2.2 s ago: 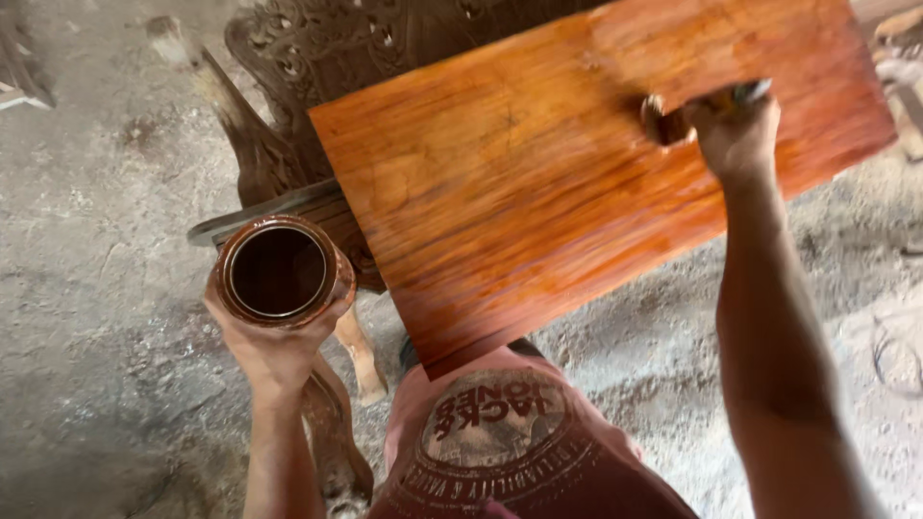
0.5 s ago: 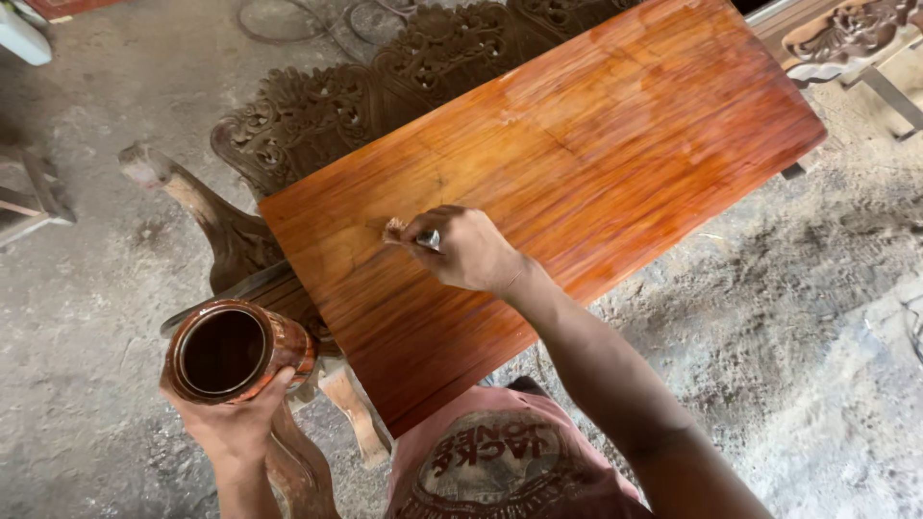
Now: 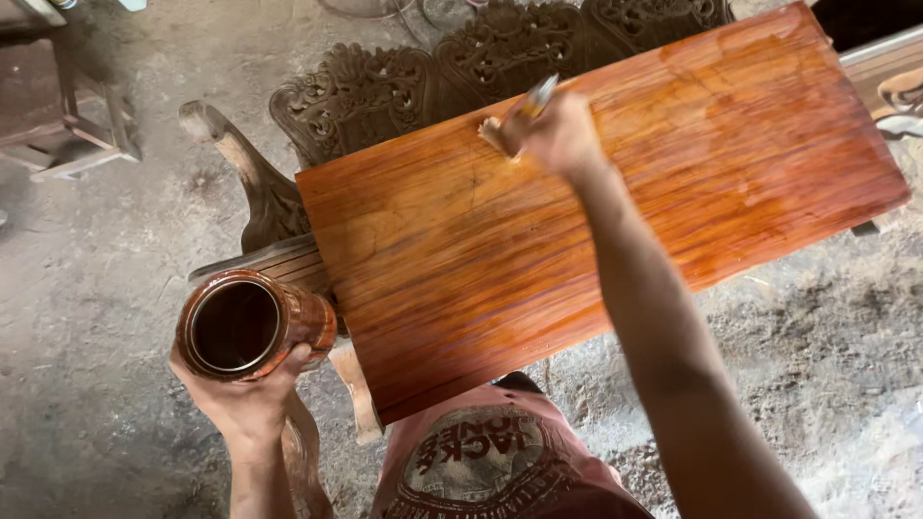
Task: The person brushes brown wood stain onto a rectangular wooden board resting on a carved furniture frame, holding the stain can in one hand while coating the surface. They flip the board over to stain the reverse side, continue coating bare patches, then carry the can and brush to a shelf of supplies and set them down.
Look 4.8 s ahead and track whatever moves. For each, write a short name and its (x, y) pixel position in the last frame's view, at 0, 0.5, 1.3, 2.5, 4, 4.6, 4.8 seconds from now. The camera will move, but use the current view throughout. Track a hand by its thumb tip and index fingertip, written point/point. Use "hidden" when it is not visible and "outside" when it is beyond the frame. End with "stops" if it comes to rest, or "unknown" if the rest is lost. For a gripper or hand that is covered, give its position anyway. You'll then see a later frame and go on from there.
open can of brown wood stain: (245, 326) (333, 340) (465, 299) (646, 378) outside outside outside
paintbrush with yellow handle: (519, 118) (464, 98) (731, 106) (831, 217) outside outside outside
left hand: (308, 348)/(207, 326) (394, 368)/(298, 320) (504, 340)/(424, 282) (695, 402)/(600, 372) outside outside outside
right hand: (517, 121)/(520, 120) (467, 107)/(486, 109) (738, 97)/(742, 99) (857, 215)/(853, 216) outside outside outside

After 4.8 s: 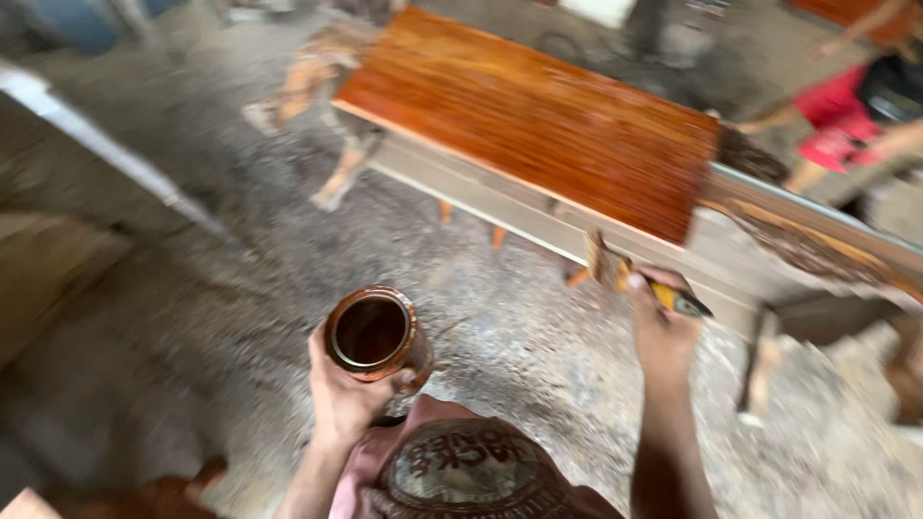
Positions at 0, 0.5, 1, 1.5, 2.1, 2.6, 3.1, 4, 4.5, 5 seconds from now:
open can of brown wood stain: (375, 334) (138, 370) outside outside stops
paintbrush with yellow handle: (642, 284) (483, 262) (166, 327) outside outside stops
rectangular wooden board: (537, 123) (537, 123) (537, 123) (537, 123) (537, 123) (537, 123) (537, 123) (514, 143) (492, 130) (503, 44)
left hand: (415, 371)/(348, 312) (201, 388)/(123, 359) outside outside outside (203, 325)/(213, 344) (421, 225)/(416, 189) (415, 174)/(431, 152) (392, 141)/(402, 130) (447, 10)/outside
right hand: (633, 281)/(640, 274) (478, 270)/(480, 264) (177, 332)/(164, 325) outside (185, 423)/(152, 427) (440, 281)/(449, 281) (549, 257)/(566, 243) (574, 236)/(584, 217) (603, 234)/(603, 233) (616, 78)/(645, 55)

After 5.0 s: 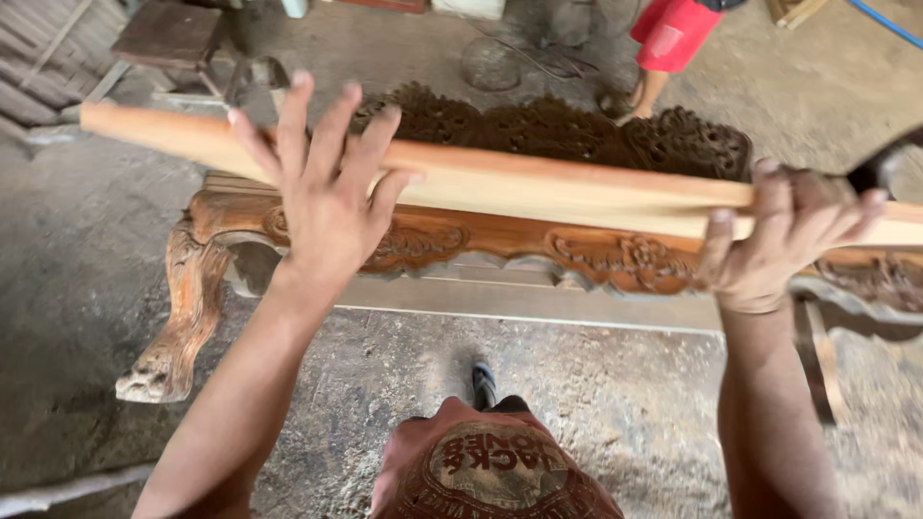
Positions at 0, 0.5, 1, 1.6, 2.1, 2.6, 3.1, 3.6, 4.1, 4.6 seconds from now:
rectangular wooden board: (519, 185) (521, 111) (524, 153) (531, 209) (534, 226) (554, 231) stops
left hand: (416, 164)/(390, 120) (307, 137)/(252, 135) (324, 178)/(247, 180) (335, 259)/(301, 247) (423, 361)/(420, 371) (459, 465)/(453, 476) outside outside outside outside
right hand: (728, 204)/(765, 161) (651, 4)/(650, 1) (573, 78)/(592, 85) (564, 207)/(572, 187) (551, 314)/(547, 296) (641, 382)/(651, 391) (612, 470)/(643, 472) outside outside outside

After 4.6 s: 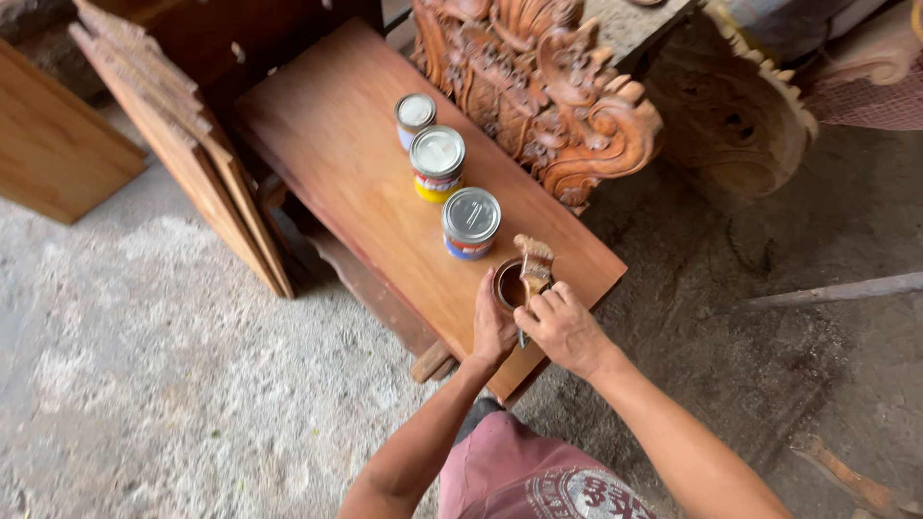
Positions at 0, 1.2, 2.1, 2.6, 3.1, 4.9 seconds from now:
open can of brown wood stain: (516, 285) (643, 340) outside outside outside outside
paintbrush with yellow handle: (532, 284) outside outside outside outside outside
left hand: (528, 305)/(490, 265) (643, 378)/(622, 303) outside outside outside outside
right hand: (530, 321)/(524, 311) outside outside outside outside outside

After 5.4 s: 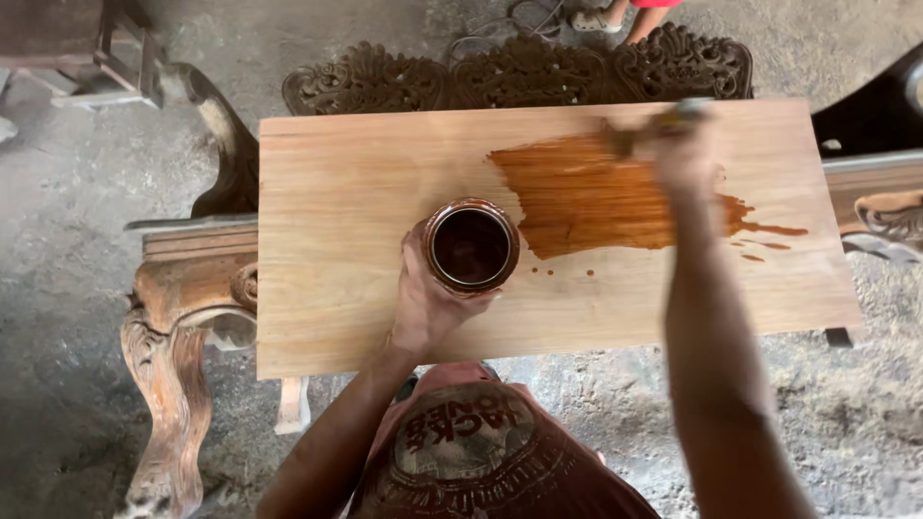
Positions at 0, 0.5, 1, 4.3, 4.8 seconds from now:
paintbrush with yellow handle: (649, 130) (649, 92) (660, 77) (677, 334) (716, 351)
right hand: (643, 122)/(639, 128) (633, 58)/(643, 66) (659, 53)/(657, 58) (707, 335)/(668, 330) (707, 351)/(701, 346)

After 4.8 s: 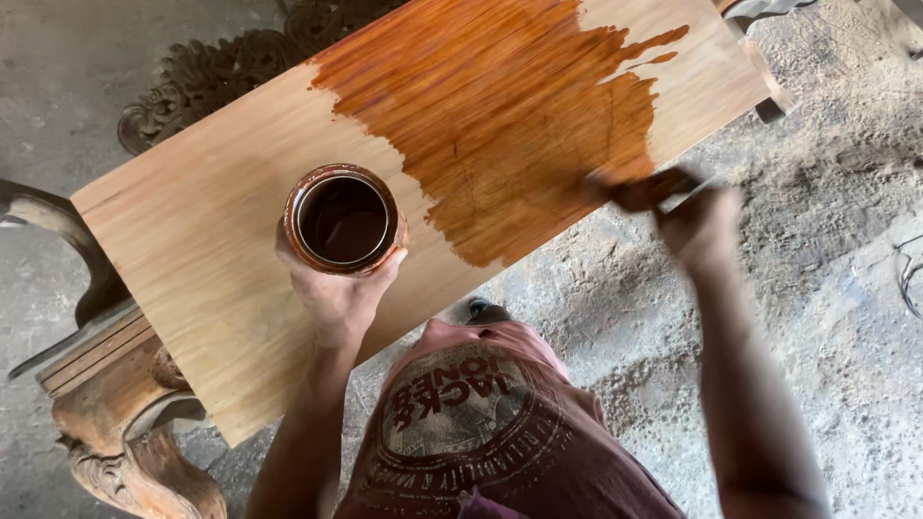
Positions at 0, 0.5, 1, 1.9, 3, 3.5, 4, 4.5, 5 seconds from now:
open can of brown wood stain: (343, 219) (339, 220) (336, 221) (337, 223) (337, 225) (339, 230) (338, 237) stops
paintbrush with yellow handle: (646, 190) (718, 119) (735, 37) outside outside outside outside outside outside
left hand: (403, 251)/(307, 206) (395, 249)/(300, 210) (396, 250)/(298, 208) (396, 251)/(286, 213) (398, 249)/(287, 210) (400, 255)/(291, 216) (399, 262)/(288, 225) stops
right hand: (638, 194)/(631, 192) (702, 116)/(712, 136) (697, 34)/(709, 51) outside outside outside outside outside outside

